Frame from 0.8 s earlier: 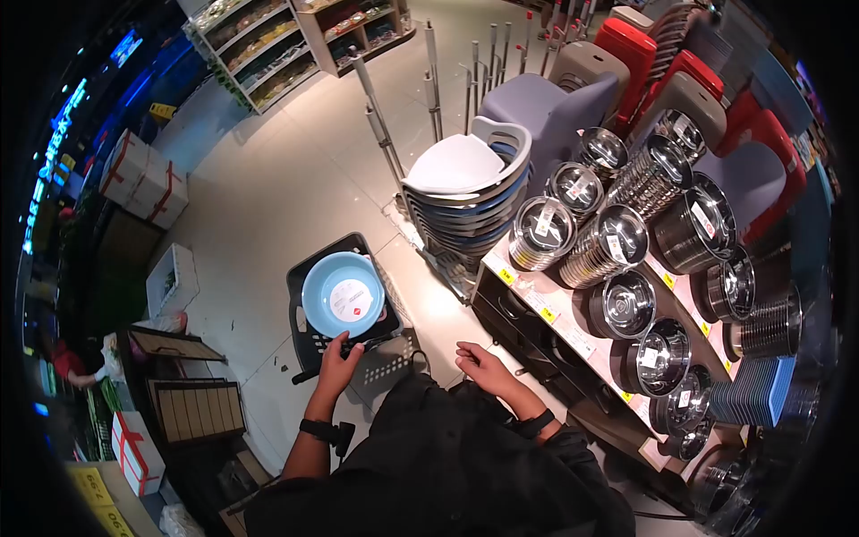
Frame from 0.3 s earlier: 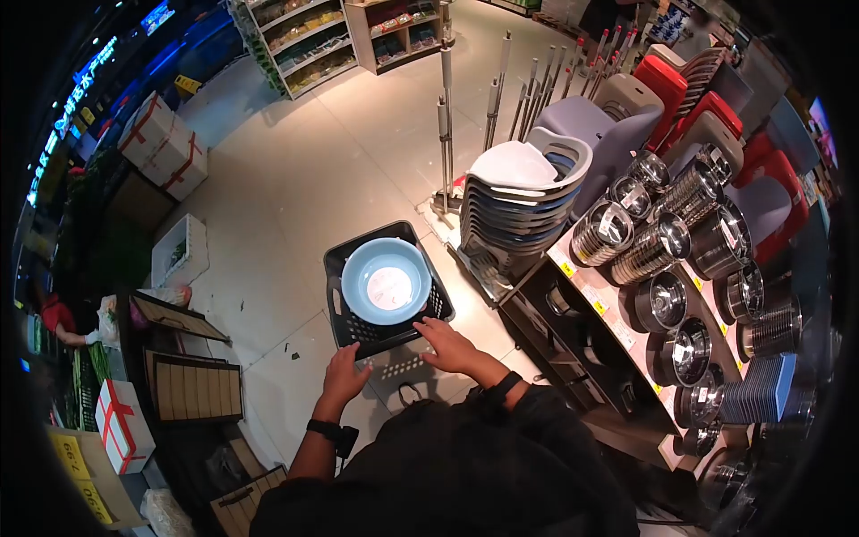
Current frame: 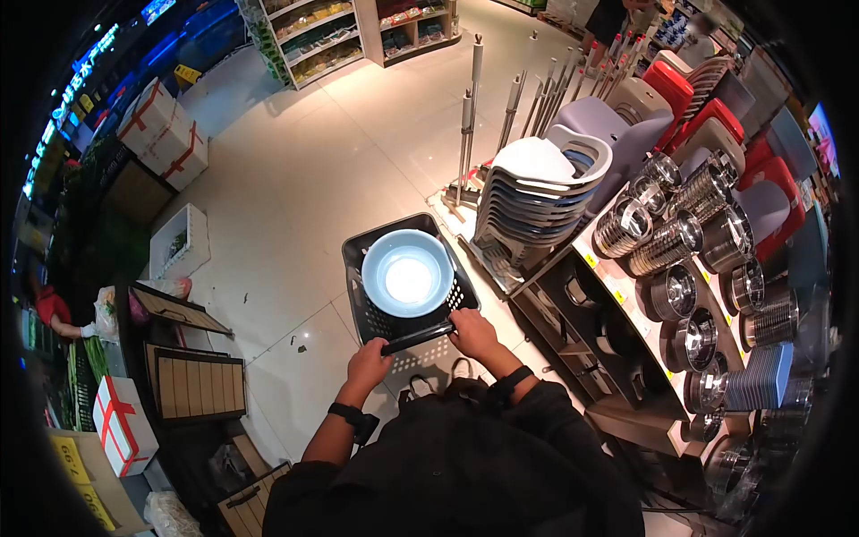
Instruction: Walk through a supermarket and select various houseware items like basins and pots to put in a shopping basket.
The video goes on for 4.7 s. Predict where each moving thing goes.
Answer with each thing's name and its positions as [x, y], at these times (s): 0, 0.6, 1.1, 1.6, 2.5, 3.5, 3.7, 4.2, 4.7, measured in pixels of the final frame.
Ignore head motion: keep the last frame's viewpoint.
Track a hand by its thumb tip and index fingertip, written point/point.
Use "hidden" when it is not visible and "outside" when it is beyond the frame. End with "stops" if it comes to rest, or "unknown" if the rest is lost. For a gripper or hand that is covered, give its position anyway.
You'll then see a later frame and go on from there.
black wheeled shopping basket: [408, 283] [416, 288] [413, 298] [404, 300] [397, 308] [405, 317] [408, 321] [415, 343] [432, 407]
left hand: [391, 353]/[383, 342] [365, 352]/[365, 342] [341, 338]/[347, 329] [333, 314]/[340, 309] [338, 281]/[344, 281] [367, 258]/[372, 261] [386, 259]/[389, 264] [399, 278]/[405, 283] [415, 338]/[423, 343]
right hand: [451, 330]/[453, 317] [431, 364]/[435, 351] [399, 375]/[406, 367] [363, 368]/[372, 366] [330, 337]/[338, 343] [331, 304]/[334, 312] [339, 297]/[340, 306] [349, 313]/[348, 321] [363, 372]/[364, 382]

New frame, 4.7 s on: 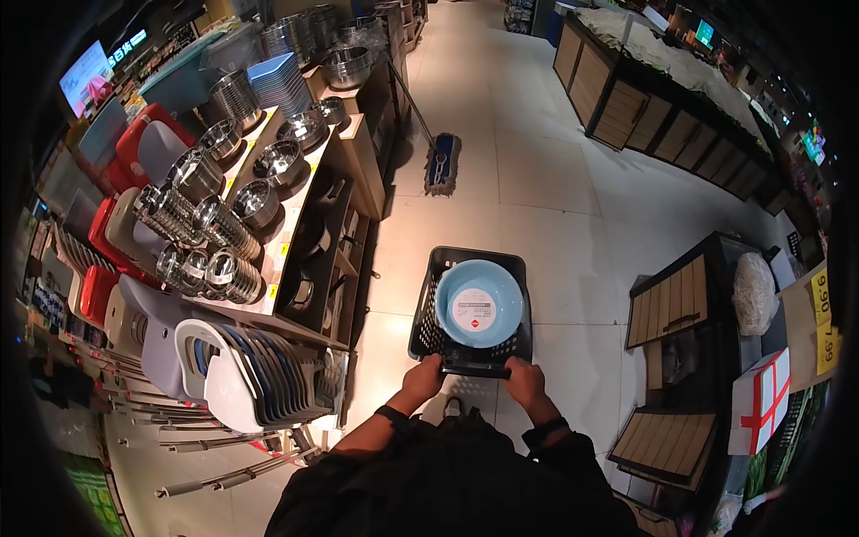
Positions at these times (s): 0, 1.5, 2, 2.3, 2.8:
black wheeled shopping basket: [472, 307] [474, 179] [469, 151] [472, 136] [482, 115]
left hand: [441, 369]/[438, 361] [457, 220]/[453, 216] [454, 185]/[453, 183] [456, 165]/[454, 162] [463, 138]/[459, 136]
right hand: [503, 374]/[509, 365] [509, 221]/[511, 214] [505, 188]/[507, 183] [503, 168]/[506, 164] [503, 143]/[505, 139]

